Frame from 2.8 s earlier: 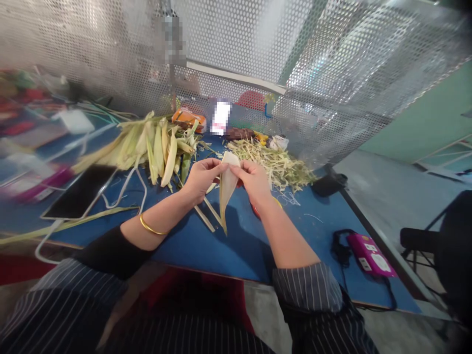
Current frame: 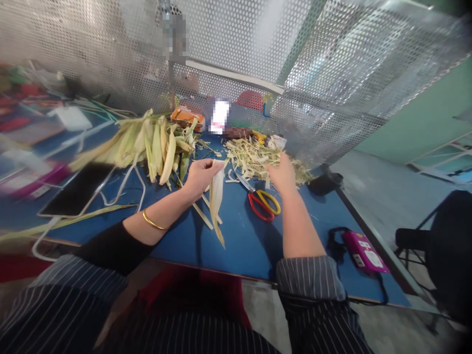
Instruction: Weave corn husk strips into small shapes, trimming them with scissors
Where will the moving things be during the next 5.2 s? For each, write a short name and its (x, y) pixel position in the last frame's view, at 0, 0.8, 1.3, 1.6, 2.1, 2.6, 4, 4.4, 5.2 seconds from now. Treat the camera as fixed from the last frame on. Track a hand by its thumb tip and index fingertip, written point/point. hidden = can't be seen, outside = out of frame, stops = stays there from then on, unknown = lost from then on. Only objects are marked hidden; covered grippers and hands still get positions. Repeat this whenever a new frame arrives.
pale corn husk leaf: (216, 197) (225, 190) (226, 184) (227, 186) (221, 185) (221, 184) (240, 167) (242, 166) (248, 154)
left hand: (225, 163)/(222, 171) (226, 161)/(223, 167) (226, 166)/(222, 168) (226, 168)/(224, 171) (225, 167)/(222, 169) (223, 169)/(221, 170) (236, 172)/(233, 181) (234, 178)/(238, 182) (200, 139)/(199, 149)

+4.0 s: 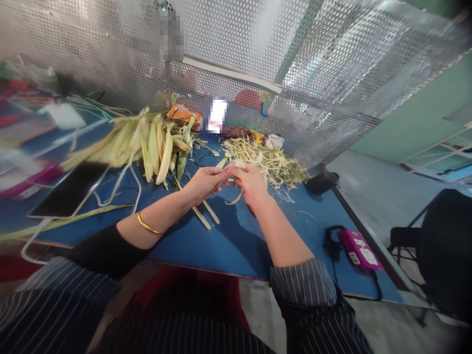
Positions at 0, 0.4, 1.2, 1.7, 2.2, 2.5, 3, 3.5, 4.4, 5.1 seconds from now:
pale corn husk leaf: (237, 166) (239, 166) (246, 154) (209, 157) (208, 147) (221, 153) (217, 154) (199, 134) (162, 120) (214, 153)
left hand: (233, 172)/(231, 181) (232, 177)/(236, 182) (197, 137)/(196, 148) (224, 162)/(226, 162) (221, 159)/(220, 163) (225, 165)/(224, 168) (224, 167)/(226, 168) (217, 153)/(212, 158) (191, 138)/(187, 141) (225, 165)/(222, 168)
right hand: (230, 165)/(228, 169) (232, 164)/(234, 170) (265, 153)/(266, 159) (229, 166)/(228, 175) (232, 164)/(227, 179) (260, 156)/(252, 157) (228, 173)/(226, 174) (228, 171)/(225, 170) (246, 164)/(242, 166) (226, 173)/(226, 174)

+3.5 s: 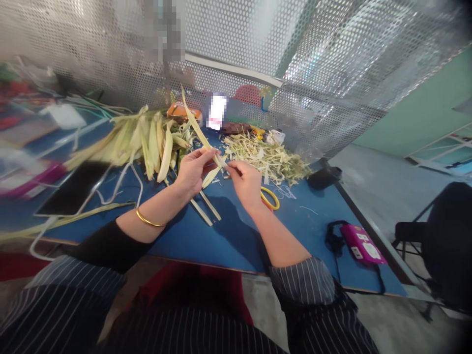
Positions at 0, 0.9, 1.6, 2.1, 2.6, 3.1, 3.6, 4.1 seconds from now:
pale corn husk leaf: (198, 131) (160, 118) (213, 150) (210, 146) (207, 146) (190, 141) (217, 147) (188, 131)
narrow corn husk strip: (210, 206) (210, 206) (210, 206) (210, 206) (210, 206) (210, 206) (210, 206) (204, 199)
left hand: (216, 150)/(212, 155) (190, 135)/(186, 139) (225, 162)/(222, 165) (223, 161)/(219, 166) (217, 155)/(218, 160) (199, 142)/(197, 146) (226, 162)/(231, 167) (202, 147)/(207, 149)
right hand: (228, 167)/(225, 166) (246, 160)/(242, 162) (226, 170)/(226, 170) (222, 169)/(220, 176) (215, 176)/(215, 187) (209, 187)/(210, 196) (221, 174)/(220, 187) (206, 205)/(213, 205)

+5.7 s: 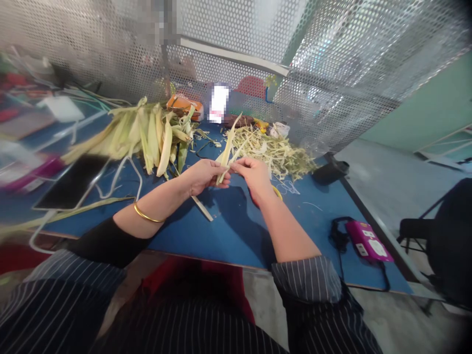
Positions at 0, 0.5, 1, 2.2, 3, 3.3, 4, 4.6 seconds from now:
pale corn husk leaf: (226, 152) (230, 147) (243, 157) (185, 112) (233, 148) (233, 151) (216, 144) (217, 145)
narrow corn husk strip: (232, 160) (240, 152) hidden hidden hidden hidden hidden hidden
narrow corn husk strip: (202, 207) (202, 207) (202, 207) (209, 185) (242, 143) (242, 144) hidden hidden
left hand: (228, 170)/(231, 173) (231, 168)/(237, 171) (235, 178)/(238, 184) (201, 134)/(199, 138) (231, 166)/(234, 171) (232, 167)/(235, 172) (221, 156)/(227, 156) (223, 158)/(226, 160)
right hand: (232, 163)/(233, 166) (256, 151)/(255, 156) (232, 162)/(233, 168) (215, 188)/(216, 191) (231, 165)/(233, 167) (234, 164)/(234, 166) (219, 174)/(225, 154) (219, 175)/(225, 157)

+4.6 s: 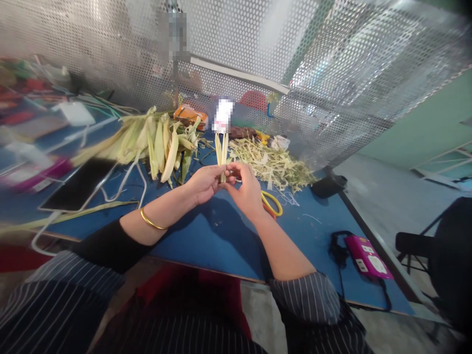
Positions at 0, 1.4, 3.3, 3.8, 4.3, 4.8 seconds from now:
pale corn husk leaf: (222, 155) (247, 167) (207, 186) (214, 204) (213, 208) (214, 203)
thin white string: (290, 198) (290, 198) (290, 198) (287, 200) (301, 196) (296, 168)
left hand: (227, 167)/(230, 169) (229, 174)/(222, 180) (217, 160)/(218, 161) (230, 181)/(230, 182) (232, 183)/(233, 185) (233, 180)/(236, 182)
right hand: (222, 184)/(229, 166) (270, 158)/(269, 162) (347, 200)/(357, 182) (290, 201)/(289, 200) (311, 185)/(309, 187) (300, 155)/(299, 156)

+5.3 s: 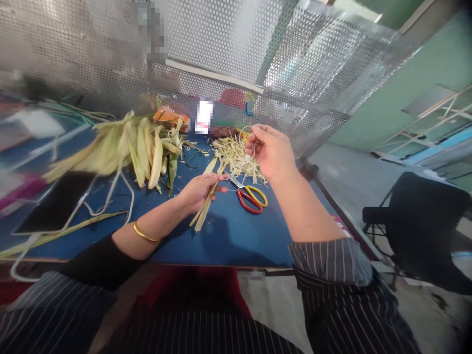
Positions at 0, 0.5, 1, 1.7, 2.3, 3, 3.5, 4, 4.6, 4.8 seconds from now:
pale corn husk leaf: (206, 202) (206, 201) (199, 188) (190, 180) (188, 179) (190, 180) (193, 181) (194, 183) (189, 180) (186, 179)
scissors with red and yellow handles: (247, 195) (247, 195) (247, 195) (247, 195) (247, 195) (248, 199) (269, 227) (236, 219) (255, 214) (263, 224)
thin white string: (247, 136) (257, 141) (289, 179) (290, 185) (296, 188) (284, 196) stops
left hand: (223, 177)/(226, 179) (223, 177)/(221, 180) (205, 163)/(205, 165) (188, 153)/(189, 153) (187, 152)/(188, 151) (191, 152)/(192, 152) (193, 153)/(193, 153) (196, 155)/(196, 155) (189, 149)/(189, 149) (187, 149)/(187, 147)
right hand: (252, 128)/(254, 130) (256, 138)/(259, 139) (294, 167)/(297, 168) (296, 179)/(298, 179) (302, 179)/(300, 179) (262, 211)/(257, 189) (272, 241)/(266, 219) (246, 203)/(224, 213) (249, 217)/(248, 207) (264, 230)/(257, 213)

